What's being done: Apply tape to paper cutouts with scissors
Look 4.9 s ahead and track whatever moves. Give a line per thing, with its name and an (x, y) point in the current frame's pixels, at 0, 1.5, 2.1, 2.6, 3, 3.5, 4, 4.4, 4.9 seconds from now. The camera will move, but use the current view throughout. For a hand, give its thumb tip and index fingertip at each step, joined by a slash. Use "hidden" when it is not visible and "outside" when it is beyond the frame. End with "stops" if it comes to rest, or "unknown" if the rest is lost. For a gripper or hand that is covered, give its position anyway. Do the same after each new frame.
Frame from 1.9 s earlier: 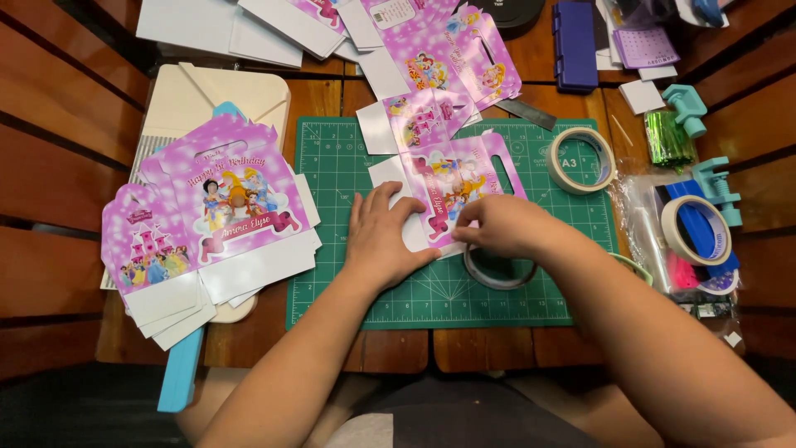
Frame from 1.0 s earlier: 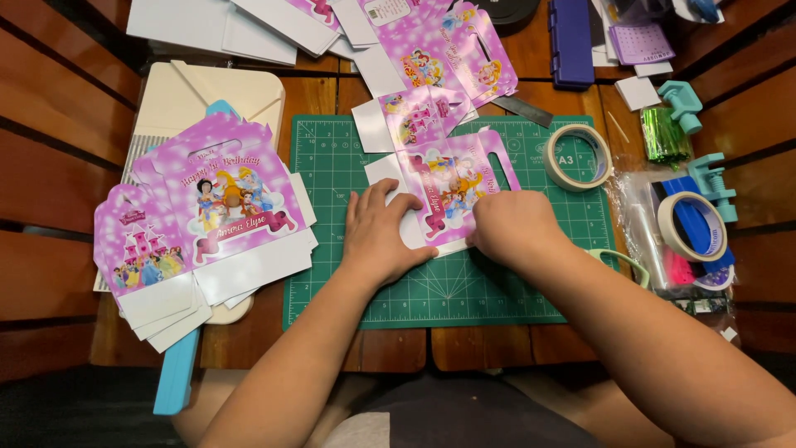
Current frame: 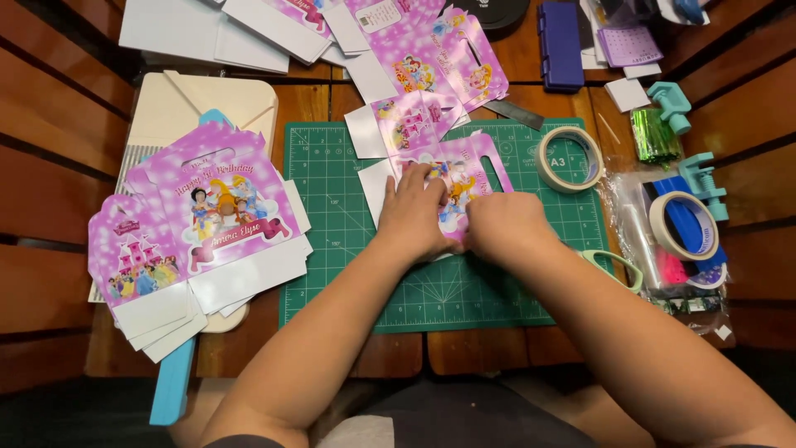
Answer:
pink princess box cutout: (434, 168) (433, 168) (426, 154) (427, 155) (429, 149) (434, 152) (434, 150) stops
scissors with pale green handles: (591, 263) (591, 263) (591, 263) (581, 260) (584, 269) (540, 265) (523, 254) (519, 254) (514, 252)
left hand: (463, 250)/(442, 205) (480, 237)/(471, 227) (482, 213)/(476, 209) (475, 211)/(471, 207) (479, 209)/(478, 202) (480, 208)/(480, 202) (479, 205)/(482, 201) (479, 205)/(480, 201) (471, 201)/(474, 195)
right hand: (470, 224)/(484, 224) (476, 218)/(481, 209) (558, 233)/(563, 199) (577, 300)/(580, 257) (576, 309)/(574, 264) (520, 300)/(534, 261) (509, 281)/(522, 250) stops

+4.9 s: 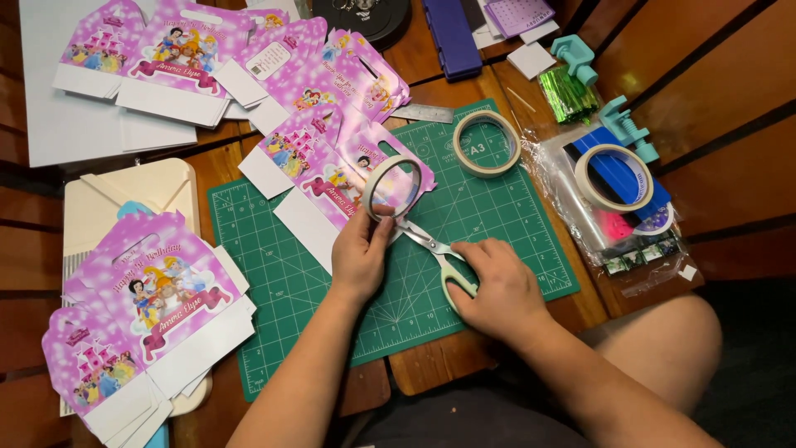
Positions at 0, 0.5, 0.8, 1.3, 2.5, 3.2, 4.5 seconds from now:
pink princess box cutout: (337, 179) (339, 181) (339, 181) (339, 181) (329, 183) (408, 138) (340, 193)
narrow white tape roll: (392, 188) (320, 178) (310, 179) (308, 182) (190, 210) (158, 238) (336, 206)
scissors with pale green handles: (446, 256) (499, 244) (483, 261) stops
left hand: (387, 221)/(391, 212) (332, 209)/(339, 198) (323, 208)/(329, 198) (321, 210)/(329, 199) (218, 237)/(221, 220) (194, 259)/(197, 242) (318, 235)/(301, 214)
right hand: (451, 288)/(453, 248) (501, 259)/(510, 228) (369, 283)/(365, 251) (401, 238)/(399, 220) (408, 162)/(391, 127) (318, 184)/(264, 162) (335, 222)/(327, 220)

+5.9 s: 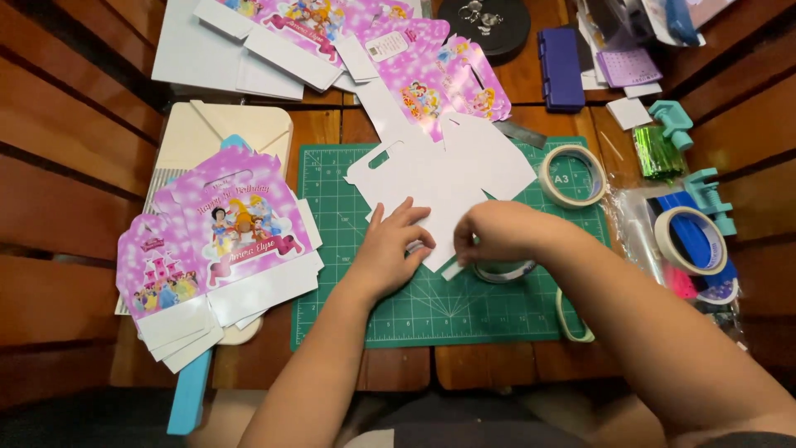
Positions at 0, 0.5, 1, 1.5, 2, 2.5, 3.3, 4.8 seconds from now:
narrow white tape roll: (502, 259) (488, 258) (486, 259) (486, 260) (505, 239) hidden hidden (544, 199)
left hand: (428, 254)/(429, 251) (432, 254)/(429, 250) (435, 262)/(429, 251) (436, 271)/(429, 251) (438, 271)/(429, 250) (438, 272)/(430, 250) (439, 272)/(431, 251) (436, 269)/(423, 229)
right hand: (461, 264)/(469, 260) (443, 256)/(451, 248) (445, 256)/(450, 249) (446, 256)/(451, 249) (463, 231)/(472, 234) (471, 230)/(486, 220) stops

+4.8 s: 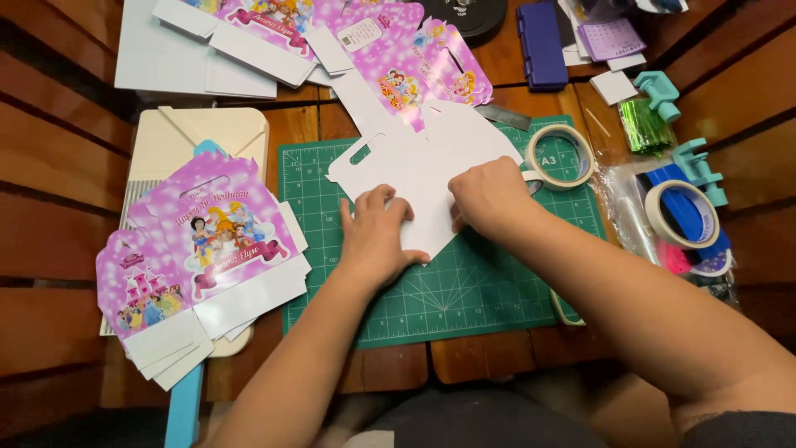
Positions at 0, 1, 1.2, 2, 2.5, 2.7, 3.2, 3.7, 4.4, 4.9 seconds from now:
narrow white tape roll: (530, 182) (542, 174) (542, 176) (550, 166) (547, 169) (539, 171) (517, 175) (519, 179) (508, 173) (500, 168)
scissors with pale green handles: (565, 284) (565, 284) (565, 284) (565, 284) (565, 284) (565, 284) (565, 284) (565, 284) (565, 284) (572, 251)
left hand: (425, 262)/(408, 222) (440, 255)/(450, 230) (439, 255)/(450, 229) (450, 234)/(464, 222) (452, 233)/(465, 220) (457, 226)/(471, 212) (462, 220)/(478, 205) (464, 221)/(482, 204) (475, 202)/(476, 197) (486, 195)/(481, 189)
right hand: (459, 222)/(474, 203) (469, 211)/(478, 193) (468, 212)/(478, 192) (477, 204)/(485, 188) (477, 201)/(488, 182) (475, 197)/(489, 173) (474, 154)/(491, 152) (470, 156)/(485, 153) (470, 172)/(466, 165) (562, 294)/(566, 248)

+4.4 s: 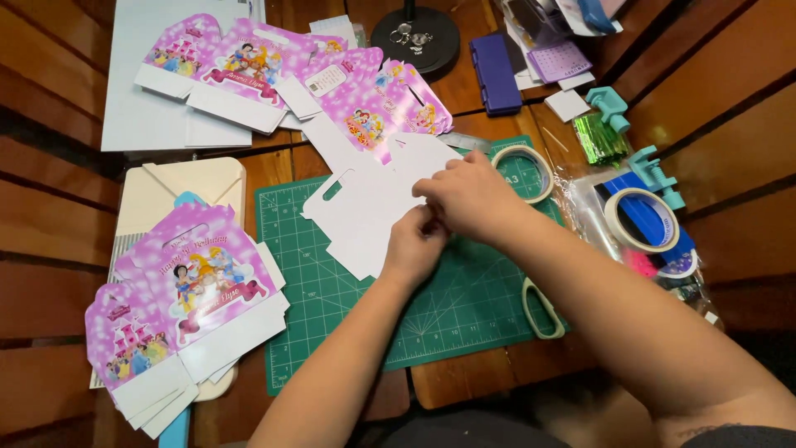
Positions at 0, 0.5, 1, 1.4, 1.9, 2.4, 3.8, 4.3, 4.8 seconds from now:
narrow white tape roll: (468, 198) (464, 193) (463, 192) (462, 191) (460, 189) (459, 189) (351, 180) (346, 182) (330, 185)
scissors with pale green handles: (536, 284) (534, 269) (537, 273) (518, 258) (507, 251) (506, 250) (514, 261) stops
left hand: (442, 229)/(443, 224) (449, 222)/(444, 216) (446, 223)/(441, 219) (445, 224)/(439, 221) (446, 224)/(440, 221) (445, 223)/(440, 221) (355, 211)/(360, 206) (354, 212)/(359, 207) (348, 212)/(353, 206)
right hand: (431, 202)/(426, 196) (535, 310)/(533, 266) (550, 306)/(539, 269) (519, 288)/(517, 250) (506, 275)/(502, 245) (508, 274)/(502, 244) (452, 252)/(446, 228) (466, 172)/(471, 155) (450, 165)/(465, 161)

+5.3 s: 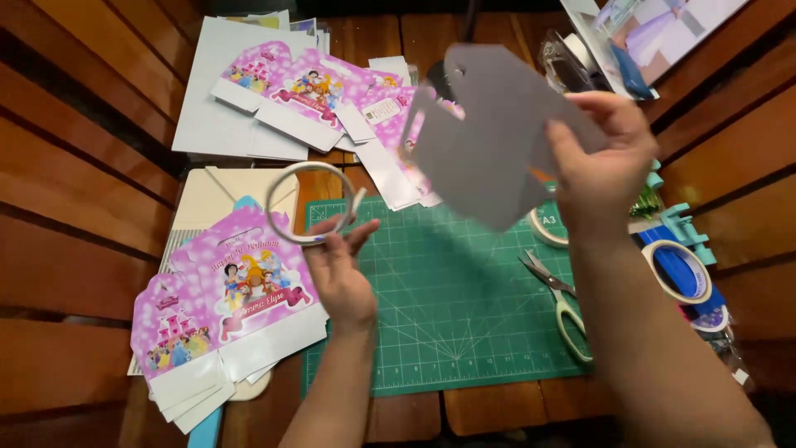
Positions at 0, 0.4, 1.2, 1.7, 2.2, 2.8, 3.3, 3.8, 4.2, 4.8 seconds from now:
pink princess box cutout: (500, 134) (436, 219) stops
narrow white tape roll: (310, 203) (260, 222) (429, 253) (552, 218) (680, 254) (690, 257) stops
wider cream tape roll: (553, 221) (553, 221) (553, 221) (553, 221) (553, 221) (550, 200) (498, 252) (478, 259) (465, 259) (487, 249)
left hand: (330, 237)/(335, 221) (286, 253)/(292, 240) (406, 277)/(429, 267) (422, 281)/(419, 264) (403, 277)/(398, 263) (408, 277)/(399, 264) (436, 258)/(475, 253) (434, 251)/(459, 254) (420, 233)/(441, 239) (455, 263)/(462, 243)
right hand: (550, 120)/(570, 101) (403, 284)/(386, 274) (432, 273)/(432, 268) (543, 230)/(543, 222) (644, 254)/(661, 239) (566, 219)/(557, 205) (541, 242)/(520, 234) (512, 253)/(500, 248) (505, 281)/(492, 256) (485, 273)/(478, 260)

